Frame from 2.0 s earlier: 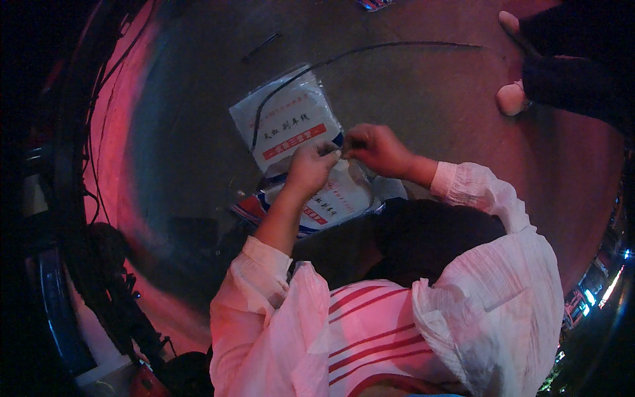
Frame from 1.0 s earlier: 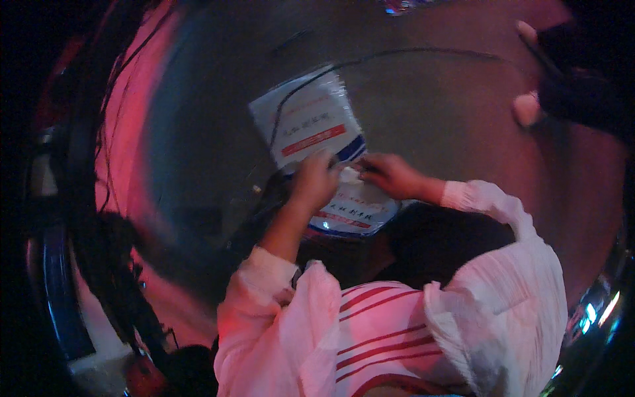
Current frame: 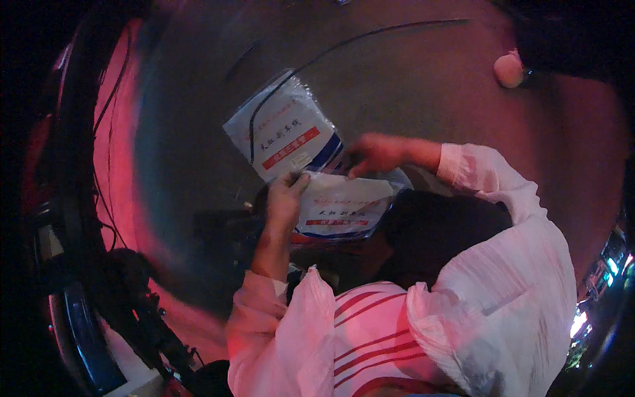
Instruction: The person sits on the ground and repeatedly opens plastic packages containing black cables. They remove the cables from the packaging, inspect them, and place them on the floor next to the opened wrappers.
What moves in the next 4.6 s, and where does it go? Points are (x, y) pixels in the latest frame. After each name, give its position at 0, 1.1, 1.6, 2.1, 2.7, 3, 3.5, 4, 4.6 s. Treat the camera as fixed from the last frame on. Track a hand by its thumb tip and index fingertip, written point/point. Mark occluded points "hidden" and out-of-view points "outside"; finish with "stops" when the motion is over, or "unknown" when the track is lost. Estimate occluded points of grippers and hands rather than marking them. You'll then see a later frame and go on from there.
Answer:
white plastic cable package with red and blue stripes: (342, 208) (326, 210) (333, 206) (335, 206) (312, 199) (311, 198) (308, 195) (313, 194) (363, 164)
left hand: (306, 175)/(307, 171) (321, 169)/(325, 169) (328, 173)/(325, 173) (330, 175)/(327, 175) (261, 142)/(264, 141) (250, 149)/(258, 146) (245, 153)/(252, 148) (246, 155)/(254, 148) (289, 193)/(293, 186)
right hand: (353, 179)/(344, 167) (334, 162)/(335, 166) (337, 170)/(334, 165) (340, 170)/(336, 164) (360, 151)/(357, 151) (368, 136)/(357, 142) (365, 141)/(356, 141) (363, 131)/(356, 132) (351, 82)/(352, 88)

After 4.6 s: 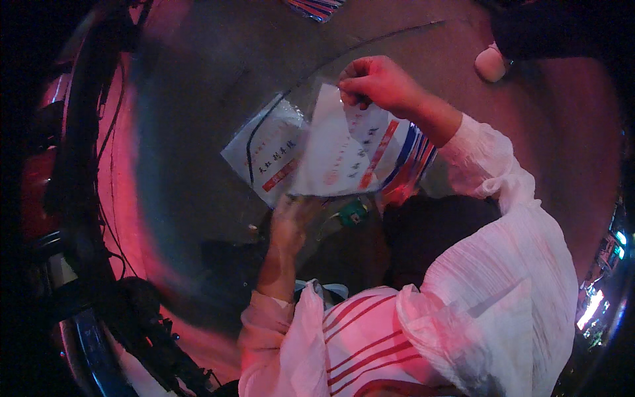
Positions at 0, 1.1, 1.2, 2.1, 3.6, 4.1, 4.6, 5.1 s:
white plastic cable package with red and blue stripes: (362, 149) (360, 139) (361, 137) (355, 142) (339, 156) (319, 183) (324, 172) (332, 155)
left hand: (299, 196)/(301, 190) (300, 139)/(307, 142) (302, 144)/(304, 147) (315, 198)/(309, 190) (322, 207)/(308, 208) (283, 171)/(278, 169) (270, 160)/(276, 154) (261, 195)/(263, 197)
right hand: (342, 86)/(343, 92) (314, 146)/(315, 142) (313, 149)/(314, 144) (318, 184)/(318, 175) (318, 195)/(316, 186) (307, 144)/(312, 144) (293, 150)/(295, 143) (315, 116)/(317, 114)

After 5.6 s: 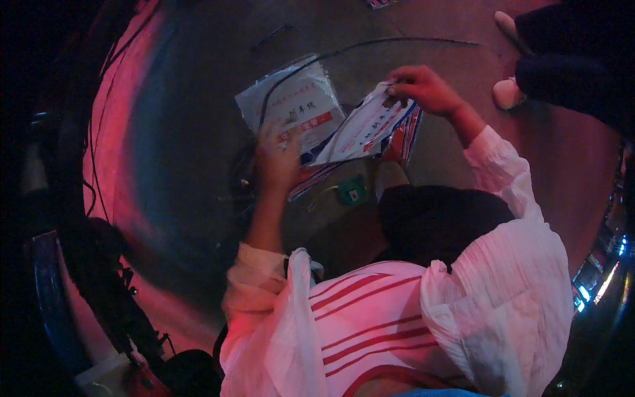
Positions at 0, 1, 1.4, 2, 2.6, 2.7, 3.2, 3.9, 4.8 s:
white plastic cable package with red and blue stripes: (372, 129) (329, 123) (338, 120) (356, 129) (370, 127) (374, 133) (373, 137) (379, 143) (382, 149)
black brake cable with metal ends: hidden (284, 146) (285, 150) (287, 160) (310, 110) (325, 108) (318, 121) (287, 80) (280, 27)
left hand: (297, 129)/(289, 124) (287, 121)/(284, 116) (282, 116)/(288, 118) (277, 124)/(281, 126) (305, 118)/(306, 121) (321, 112)/(315, 108) (306, 131)/(304, 126) (247, 139)/(250, 136) (230, 117)/(234, 119)
right hand: (392, 89)/(385, 89) (394, 92)/(403, 94) (411, 98)/(412, 100) (427, 113)/(426, 117) (399, 96)/(399, 80) (357, 103)/(349, 87) (406, 89)/(403, 87) (422, 112)/(421, 111) (387, 104)/(379, 91)

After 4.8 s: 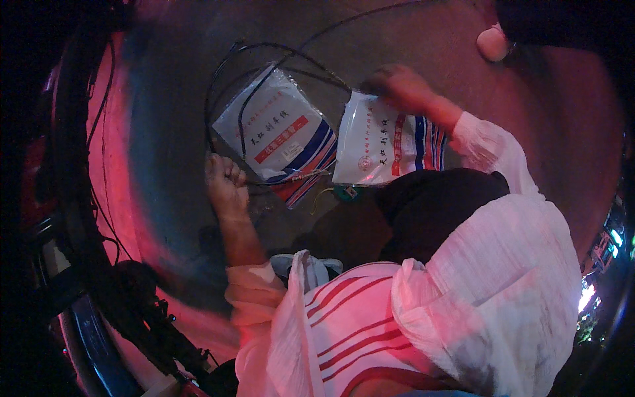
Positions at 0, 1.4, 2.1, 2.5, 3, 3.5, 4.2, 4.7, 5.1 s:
white plastic cable package with red and blue stripes: (389, 141) (387, 165) (387, 151) (399, 109) (422, 101) (410, 119) stops
black brake cable with metal ends: (238, 47) (242, 77) (216, 86) (214, 77) (226, 59) (275, 28) (328, 77) (339, 53) (331, 49)
left hand: (214, 155)/(219, 155) (315, 199)/(316, 191) (324, 171)/(326, 163) (321, 152)/(322, 142) (285, 173)/(288, 164) (189, 227)/(191, 218) (204, 211)/(211, 204) (226, 135)/(224, 133) (206, 175)/(207, 175)
right hand: (383, 97)/(371, 83) (373, 141)/(370, 121) (377, 161)/(358, 109) (388, 166)/(381, 154) (382, 133)/(376, 101) (340, 15)/(345, 8) (434, 11)/(428, 3) (459, 9)/(459, 4) outside

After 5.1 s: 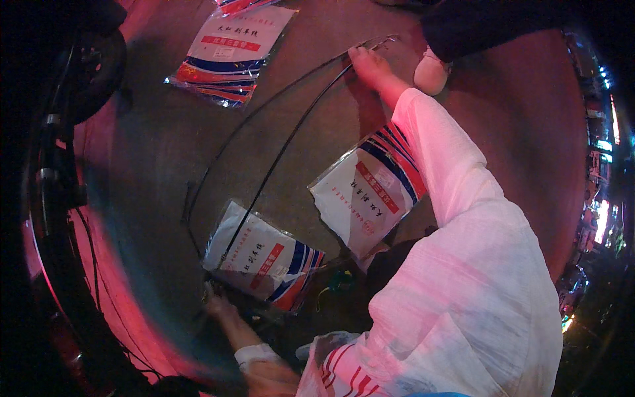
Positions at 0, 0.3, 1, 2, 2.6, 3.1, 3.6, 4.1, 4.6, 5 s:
black brake cable with metal ends: (285, 147) (265, 179) (266, 165) (250, 151) (253, 147) (250, 148) (250, 133) (237, 141) (245, 141) (245, 141)
left hand: (212, 284)/(212, 283) (221, 287)/(212, 286) (228, 274)/(217, 271) (219, 274)/(212, 271) (221, 250)/(212, 245) (225, 264)/(220, 261) (224, 254)/(217, 250) (207, 262)/(202, 262) stops
right hand: (355, 60)/(353, 52) (343, 70)/(340, 61) (295, 134)/(280, 128) (224, 207)/(204, 210) (235, 197)/(221, 191) (237, 187)/(227, 181) (229, 179)/(215, 174) (209, 222)/(198, 218) (208, 225)/(202, 220) (209, 222)/(203, 217)

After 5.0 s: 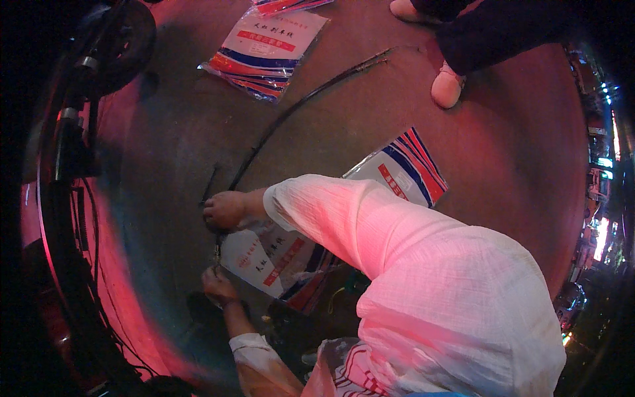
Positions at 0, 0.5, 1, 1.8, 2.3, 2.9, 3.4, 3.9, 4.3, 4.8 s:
black brake cable with metal ends: (260, 145) (255, 156) (252, 167) (253, 153) (269, 140) (296, 145) (290, 149) (270, 167) (264, 176) (270, 168)
left hand: (217, 270)/(212, 266) (218, 284)/(210, 282) (285, 277)/(274, 271) (214, 258)/(209, 257) (212, 274)/(209, 271) (215, 275)/(208, 271) (227, 263)/(221, 256) (231, 265)/(212, 256) (227, 286)/(211, 289) (224, 274)/(211, 271)
right hand: (220, 224)/(214, 219) (225, 232)/(217, 230) (243, 207)/(229, 205) (224, 226)/(214, 222) (377, 66)/(384, 61) (402, 50)/(405, 48) (380, 64)/(381, 57) (283, 169)/(268, 164) (284, 167)/(269, 162) (279, 160)/(266, 149)

